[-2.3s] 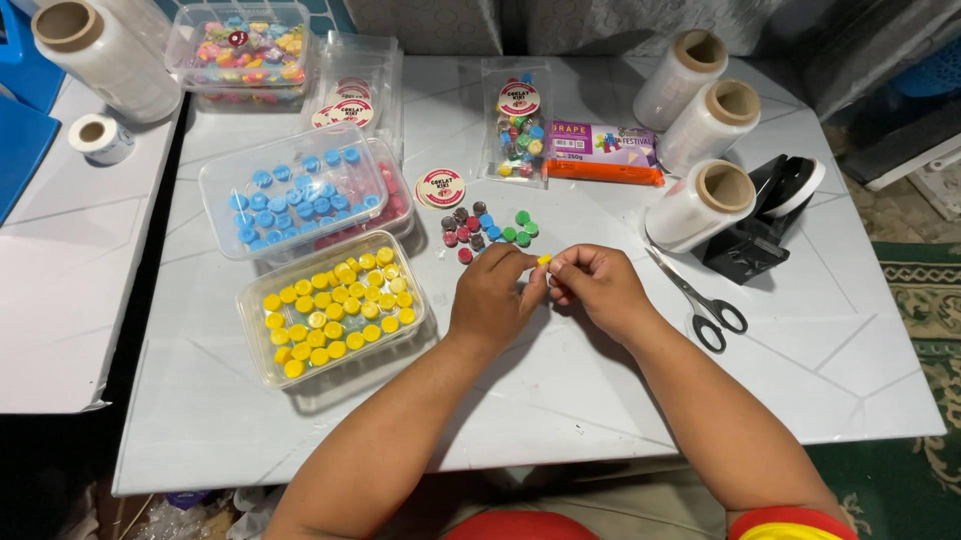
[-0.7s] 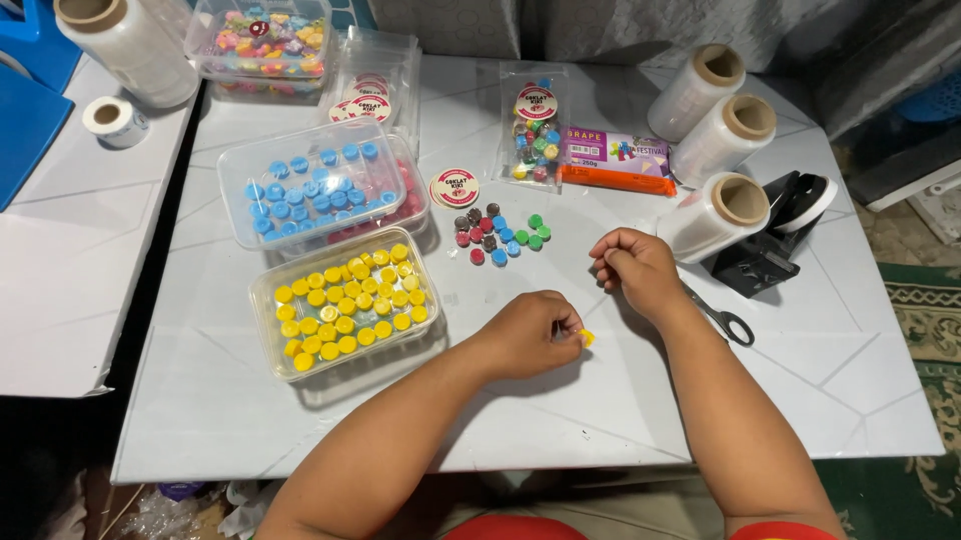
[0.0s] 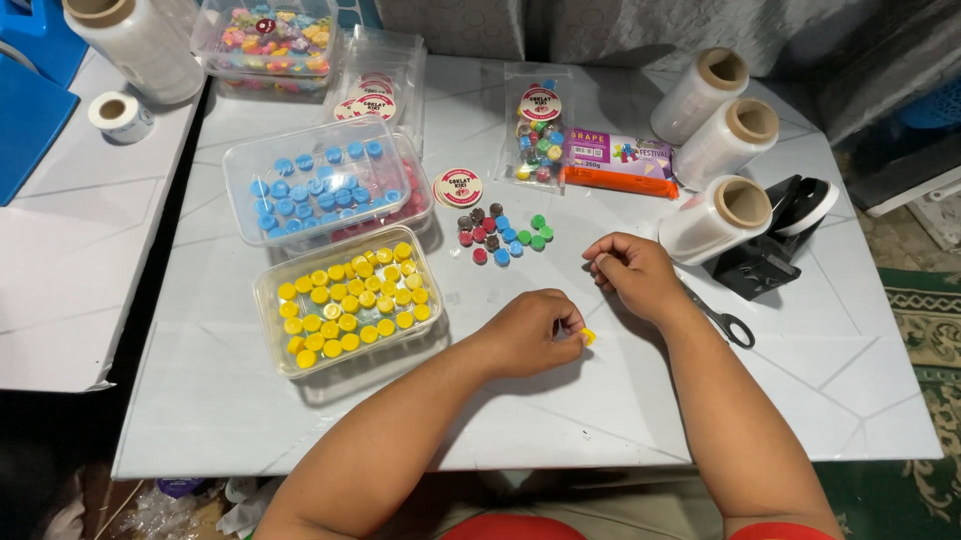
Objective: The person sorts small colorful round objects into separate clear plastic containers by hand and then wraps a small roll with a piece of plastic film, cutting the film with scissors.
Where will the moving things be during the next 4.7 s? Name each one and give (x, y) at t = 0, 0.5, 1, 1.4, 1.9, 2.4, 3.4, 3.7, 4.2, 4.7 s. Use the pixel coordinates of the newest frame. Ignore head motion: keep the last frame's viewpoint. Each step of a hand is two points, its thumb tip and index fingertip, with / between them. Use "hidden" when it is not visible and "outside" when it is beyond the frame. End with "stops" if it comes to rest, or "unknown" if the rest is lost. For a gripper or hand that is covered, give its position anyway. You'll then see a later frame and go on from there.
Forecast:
small round yellow candy: (589, 336) (589, 338) (588, 336) (565, 286) (593, 326) (594, 329) (554, 272) (559, 275) (552, 270) (551, 255)
left hand: (578, 338)/(572, 341) (578, 340)/(572, 341) (576, 336)/(572, 340) (557, 291)/(552, 293) (583, 329)/(578, 330) (590, 332)/(580, 334) (545, 281)/(547, 285) (551, 282)/(551, 286) (545, 277)/(542, 282) (546, 262)/(545, 270)
right hand: (603, 261)/(588, 260) (600, 262)/(587, 259) (597, 265)/(586, 262) (589, 269)/(587, 261) (585, 272)/(593, 285) (586, 264)/(600, 267) (587, 263)/(577, 262) (567, 275)/(564, 271) (565, 270)/(564, 274) (565, 268)/(555, 261)

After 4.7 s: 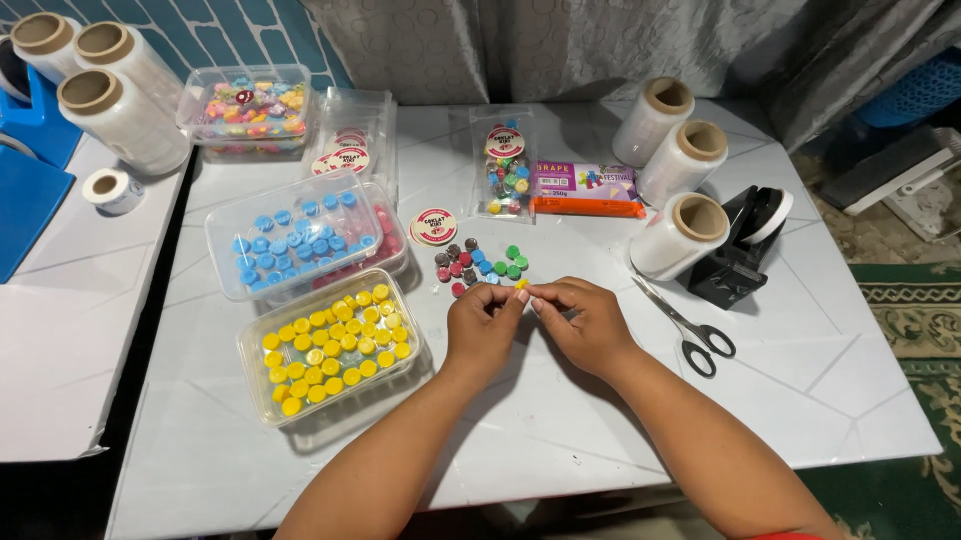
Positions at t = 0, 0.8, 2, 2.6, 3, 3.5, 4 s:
small round yellow candy: (522, 285) (535, 304) (515, 286) (535, 296) stops
left hand: (519, 292)/(520, 299) (532, 314)/(530, 318) (518, 293)/(521, 295) (531, 306)/(529, 307) (519, 299)/(529, 299) (523, 302)/(527, 309) (525, 302)/(529, 310)

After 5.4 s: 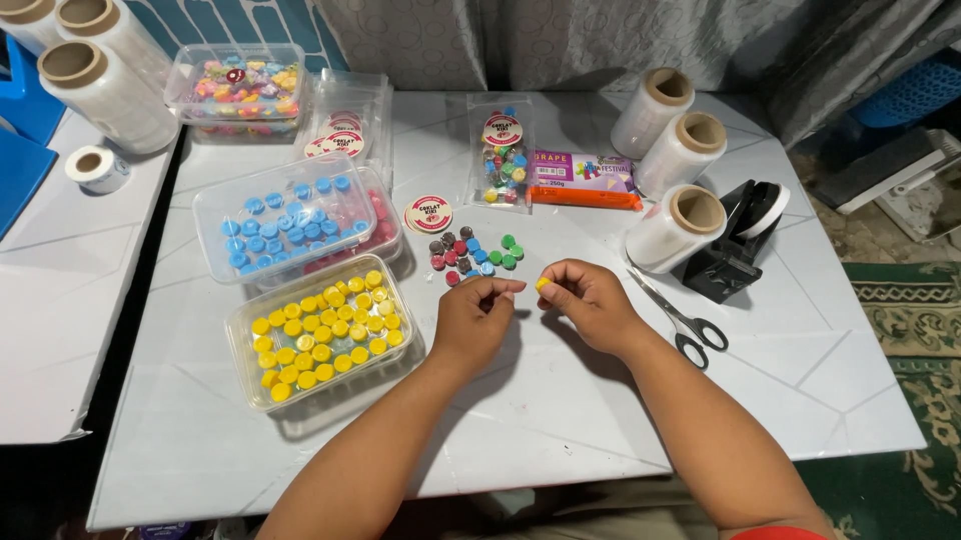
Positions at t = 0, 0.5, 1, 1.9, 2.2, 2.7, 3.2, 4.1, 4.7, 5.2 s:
small round yellow candy: (542, 285) (535, 294) (532, 289) (529, 296) (531, 291) (531, 293) (537, 292) (533, 304) (536, 287) (532, 287)
left hand: (504, 297)/(520, 286) (529, 292)/(527, 288) (530, 297)/(527, 283) (529, 306)/(523, 279) (528, 302)/(518, 267) (525, 303)/(507, 273) (532, 318)/(535, 273) (542, 309)/(534, 293) (527, 295)/(527, 294) (527, 296)/(529, 296)

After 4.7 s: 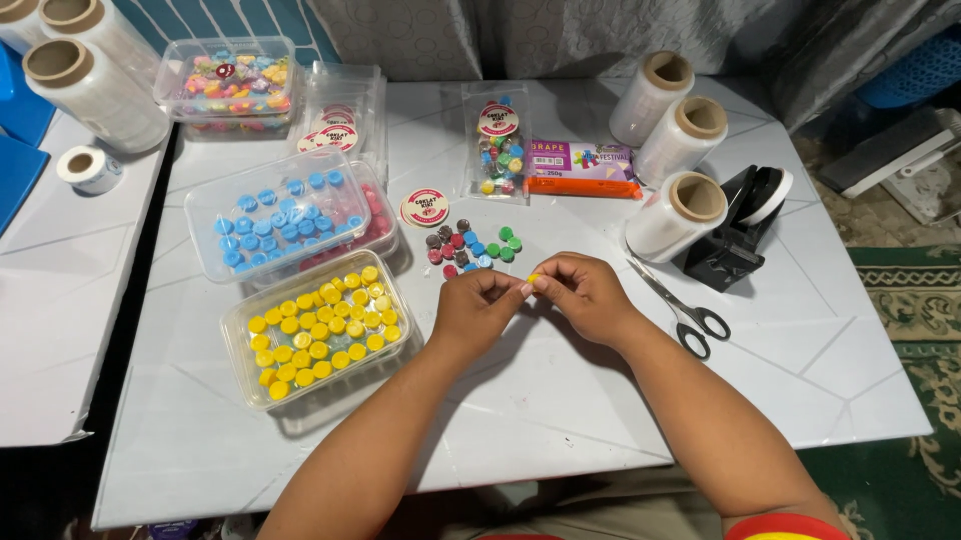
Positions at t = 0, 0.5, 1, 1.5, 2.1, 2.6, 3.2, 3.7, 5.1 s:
small round yellow candy: (533, 279) (529, 279) (526, 286) (530, 295) (534, 299) (528, 287) (516, 265) (529, 273) (536, 287)
left hand: (524, 287)/(524, 286) (524, 288)/(527, 288) (516, 295)/(516, 301) (520, 306)/(519, 311) (520, 310)/(523, 315) (517, 295)/(522, 301) (510, 271)/(516, 276) (525, 280)/(525, 283) (532, 294)/(534, 298)
right hand: (533, 278)/(532, 287) (538, 271)/(528, 270) (789, 239)/(791, 235) (752, 251)/(747, 247) (736, 268)/(734, 271) (691, 271)/(688, 268) (536, 271)/(553, 250) (536, 279)/(555, 261) (533, 275)/(541, 284)

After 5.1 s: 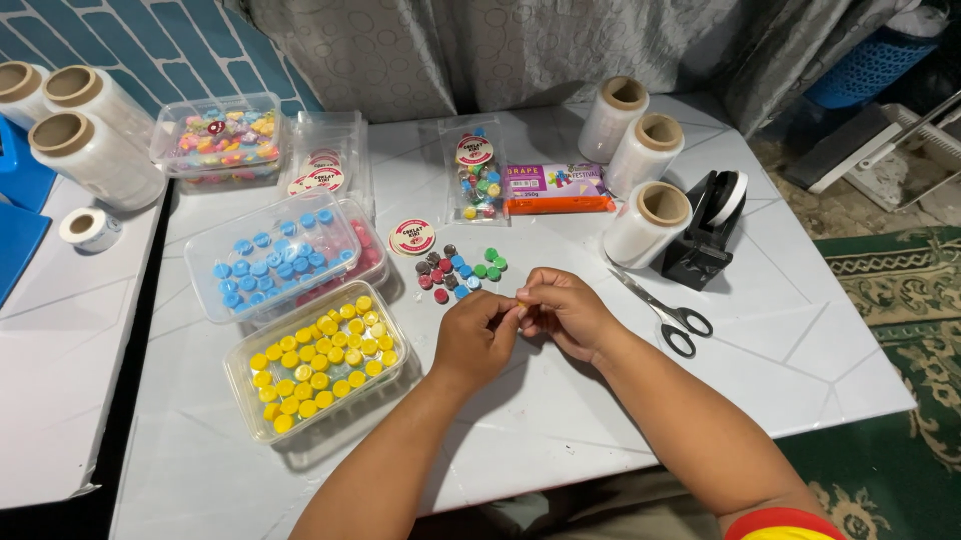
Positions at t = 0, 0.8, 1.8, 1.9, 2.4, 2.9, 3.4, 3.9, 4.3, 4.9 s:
small round yellow candy: (521, 301) (509, 294) (504, 301) (504, 300) (511, 308) (505, 303) (522, 280) (512, 279) (498, 271) (498, 271)
left hand: (517, 308)/(519, 312) (504, 298)/(506, 312) (492, 281)/(504, 306) (484, 281)/(504, 304) (500, 302)/(505, 317) (508, 312)/(507, 323) (522, 349)/(514, 345) (519, 353)/(513, 347) (524, 353)/(515, 340) (560, 373)/(543, 335)
right hand: (518, 291)/(526, 299) (504, 307)/(503, 282) (497, 313)/(494, 287) (498, 313)/(495, 286) (500, 321)/(502, 295) (504, 322)/(501, 298) (523, 291)/(518, 269) (520, 289)/(518, 277) (546, 265)/(545, 258) (548, 270)/(536, 270)

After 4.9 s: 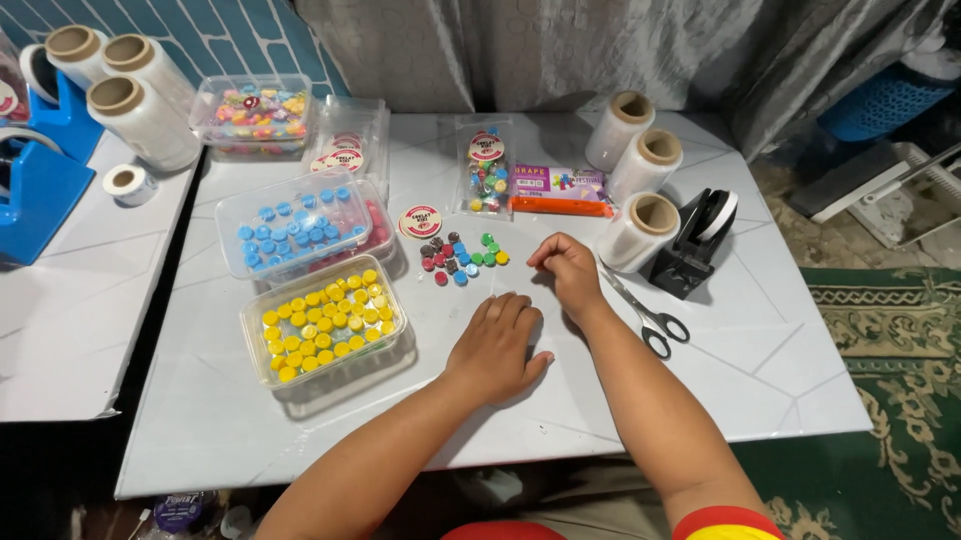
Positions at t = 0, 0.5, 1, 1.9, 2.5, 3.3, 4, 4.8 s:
roll of clear plastic film: (637, 233) (637, 233) (637, 233) (637, 233) (637, 233) (520, 363) (511, 382) (515, 436)
left hand: (547, 353)/(535, 319) (529, 395)/(516, 345) (528, 407)/(508, 340) (465, 421)/(456, 356) (471, 399)/(466, 358) (484, 374)/(437, 301) (476, 348)/(471, 318) (469, 352)/(471, 332)
right hand: (547, 262)/(536, 260) (538, 268)/(524, 271) (524, 282)/(512, 280) (501, 414)/(494, 343) (627, 259)/(640, 234) (563, 359)/(561, 365) (530, 352)/(529, 340) (534, 353)/(530, 360)

